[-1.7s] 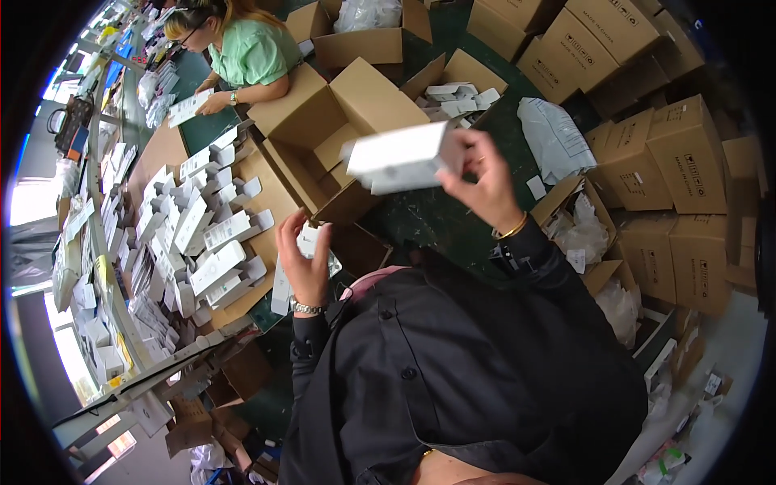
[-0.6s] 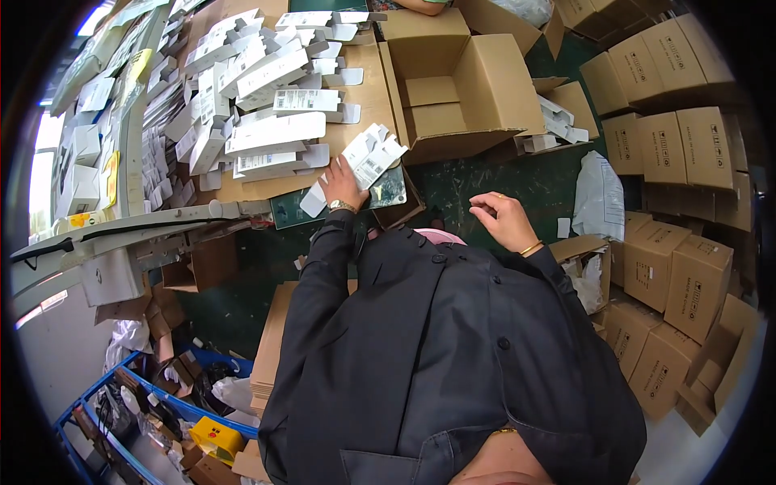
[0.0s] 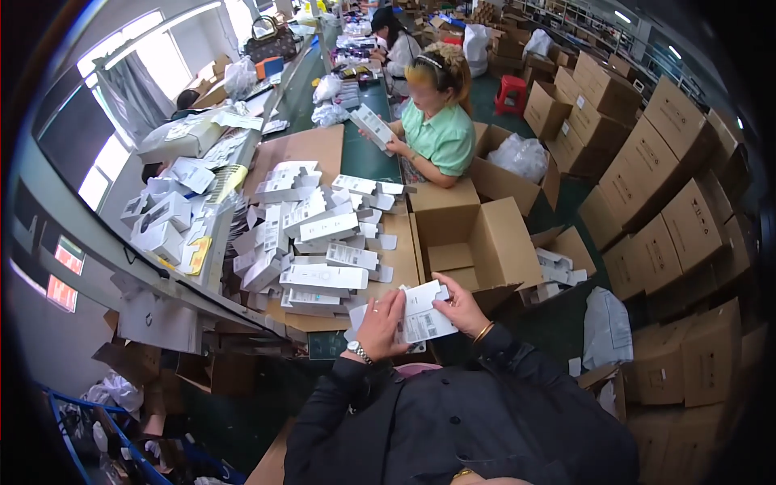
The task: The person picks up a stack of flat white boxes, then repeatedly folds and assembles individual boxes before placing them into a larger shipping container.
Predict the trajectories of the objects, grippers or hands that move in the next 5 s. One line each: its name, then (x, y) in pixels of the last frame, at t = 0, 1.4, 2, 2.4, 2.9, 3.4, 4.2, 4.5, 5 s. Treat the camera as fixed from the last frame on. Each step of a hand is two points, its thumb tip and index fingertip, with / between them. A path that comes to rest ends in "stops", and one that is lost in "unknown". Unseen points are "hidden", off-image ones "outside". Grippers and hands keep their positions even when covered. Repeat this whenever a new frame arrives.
white product box: (406, 315) (419, 291) (411, 309) (436, 306) (435, 314) (424, 328) (431, 344) (430, 347) (445, 342)
left hand: (407, 344)/(400, 291) (417, 292)/(401, 267) (397, 299)/(406, 284) (434, 305)/(425, 282) (448, 339)/(431, 301) (438, 354)/(413, 298) (440, 369)/(425, 315) (440, 374)/(423, 317) (447, 379)/(438, 314)
right hand: (432, 303)/(433, 275) (428, 320)/(428, 279) (436, 314)/(433, 287) (444, 290)/(448, 288) (445, 291)/(442, 285) (435, 328)/(430, 313) (432, 345)/(439, 327) (433, 347)/(438, 331) (447, 354)/(447, 324)

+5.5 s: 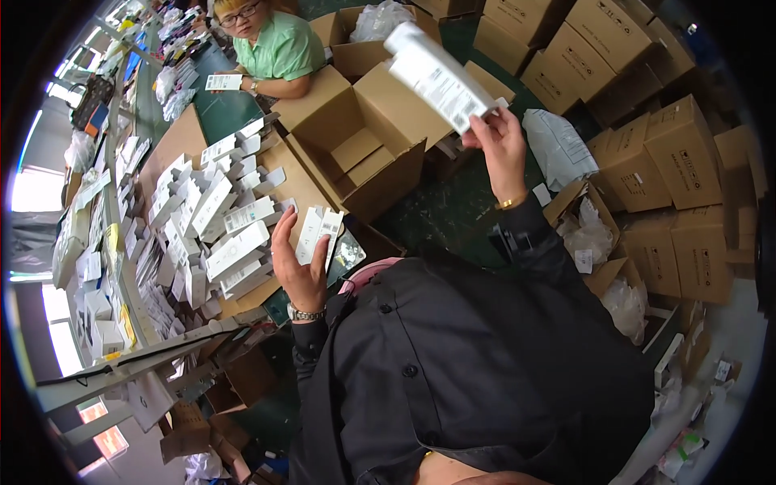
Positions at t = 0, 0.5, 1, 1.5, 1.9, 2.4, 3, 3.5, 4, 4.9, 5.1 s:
white product box: (318, 240) (318, 240) (318, 241) (317, 239) (332, 228) (319, 243) (326, 245) outside (296, 257) (269, 214) (276, 225)
left hand: (326, 232)/(294, 213) (300, 262)/(295, 265) (333, 259)/(311, 243) (326, 255)/(312, 240) (328, 255)/(328, 232) (356, 262)/(320, 210) (371, 264)/(328, 204) (317, 247)/(266, 226) (336, 264)/(276, 223) (304, 228)/(269, 216) (293, 233)/(270, 220)
right hand: (467, 126)/(474, 109) (399, 213)/(394, 210) (408, 229)/(404, 225) (401, 232)/(398, 229) (378, 198)/(383, 192) (356, 207)/(341, 189) (364, 212)/(345, 194) outside (323, 220)/(302, 212) (310, 233)/(290, 192) (320, 245)/(293, 197)

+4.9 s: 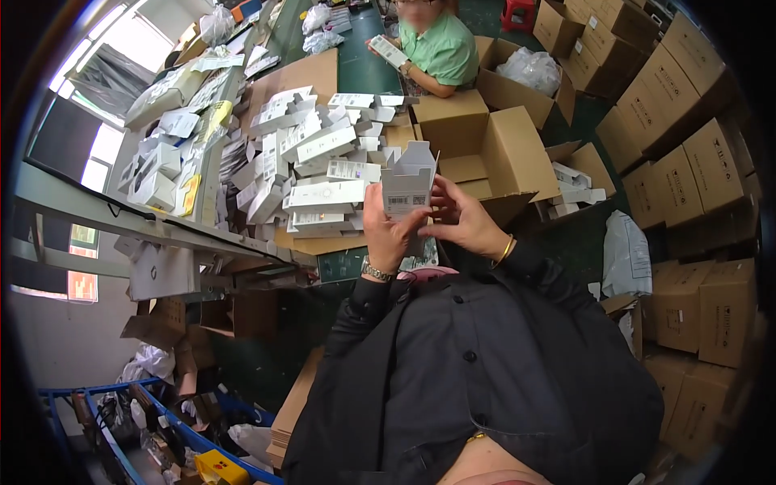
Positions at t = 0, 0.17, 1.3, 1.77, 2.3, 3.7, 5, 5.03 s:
white product box: (407, 182) (410, 194) (426, 224) (447, 228) (443, 224) (456, 267) (595, 164) (589, 164)
left hand: (427, 212)/(399, 184) (421, 210)/(400, 188) (409, 222)/(415, 198) (456, 264)/(438, 203) (454, 252)/(436, 217) (462, 296)/(455, 232) (440, 235)/(434, 217) (438, 237)/(431, 221)
right hand: (430, 219)/(427, 176) (430, 234)/(428, 181) (433, 226)/(432, 220) (452, 219)/(451, 213) (452, 215)/(445, 205) (458, 266)/(461, 252) (583, 191)/(594, 184) (574, 198)/(581, 189)

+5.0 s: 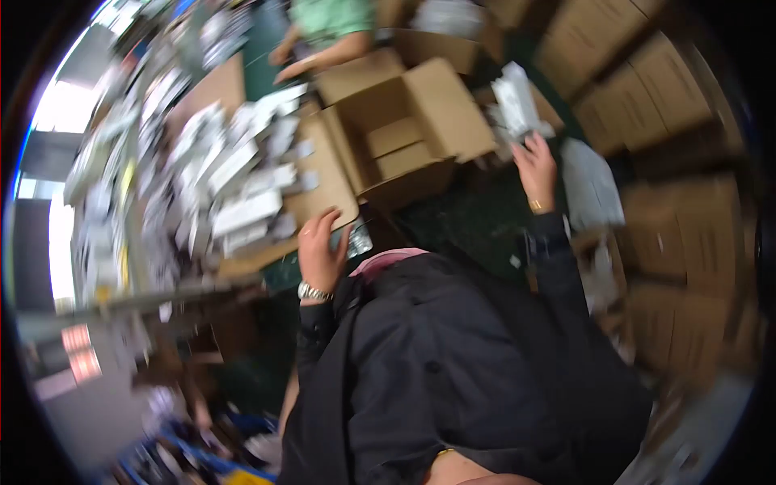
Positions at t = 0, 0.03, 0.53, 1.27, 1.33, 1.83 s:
left hand: (344, 231)/(332, 215) (344, 232)/(332, 219) (289, 309)/(284, 313) (254, 291)/(253, 296) (257, 289)/(255, 293) (254, 301)/(252, 306)
right hand: (507, 138)/(520, 126) (498, 147)/(507, 135) (416, 198)/(412, 191) (348, 254)/(349, 248) (352, 258)/(354, 251) (358, 258)/(358, 250)

